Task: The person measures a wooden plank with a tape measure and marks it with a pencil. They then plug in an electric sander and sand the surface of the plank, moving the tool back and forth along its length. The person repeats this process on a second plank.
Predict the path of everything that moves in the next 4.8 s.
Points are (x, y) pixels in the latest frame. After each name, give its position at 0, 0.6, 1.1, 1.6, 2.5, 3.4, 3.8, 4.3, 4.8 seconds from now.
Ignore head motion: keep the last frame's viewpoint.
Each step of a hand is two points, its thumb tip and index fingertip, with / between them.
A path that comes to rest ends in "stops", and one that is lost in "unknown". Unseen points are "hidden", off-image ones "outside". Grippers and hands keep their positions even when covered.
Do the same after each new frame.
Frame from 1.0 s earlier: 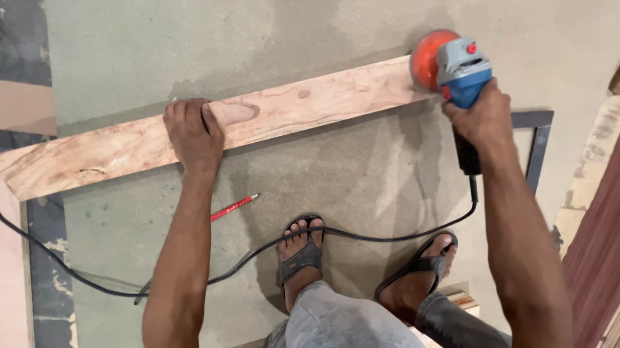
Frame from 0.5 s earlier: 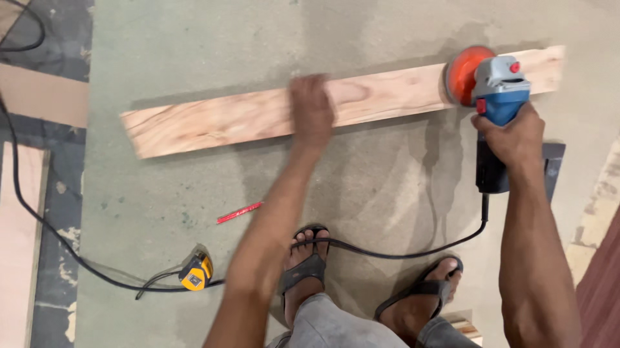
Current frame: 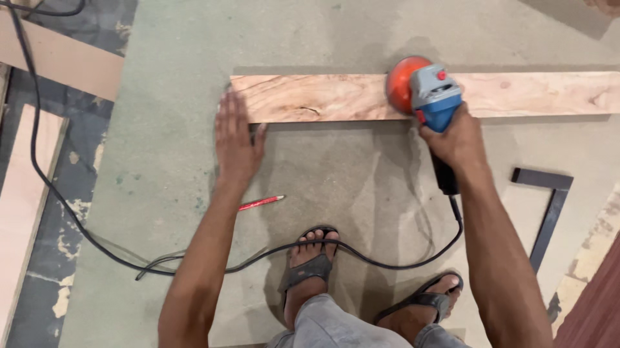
blue and grey electric sander with orange disc: (434, 104) (299, 97) (286, 95) (384, 103) (319, 126) (486, 126) (352, 110) (278, 108) (385, 116)
left hand: (263, 126)/(239, 96) (242, 137)/(231, 106) (242, 135)/(232, 104) (241, 135)/(231, 103) (232, 139)/(228, 107) (238, 140)/(231, 113) (233, 142)/(225, 113) (236, 142)/(227, 112) (237, 142)/(231, 115)
right hand: (422, 130)/(453, 110) (303, 126)/(325, 97) (292, 127)/(313, 95) (371, 127)/(403, 109) (323, 157)/(347, 121) (466, 148)/(500, 136) (349, 140)/(378, 114) (287, 138)/(305, 105) (378, 144)/(410, 120)

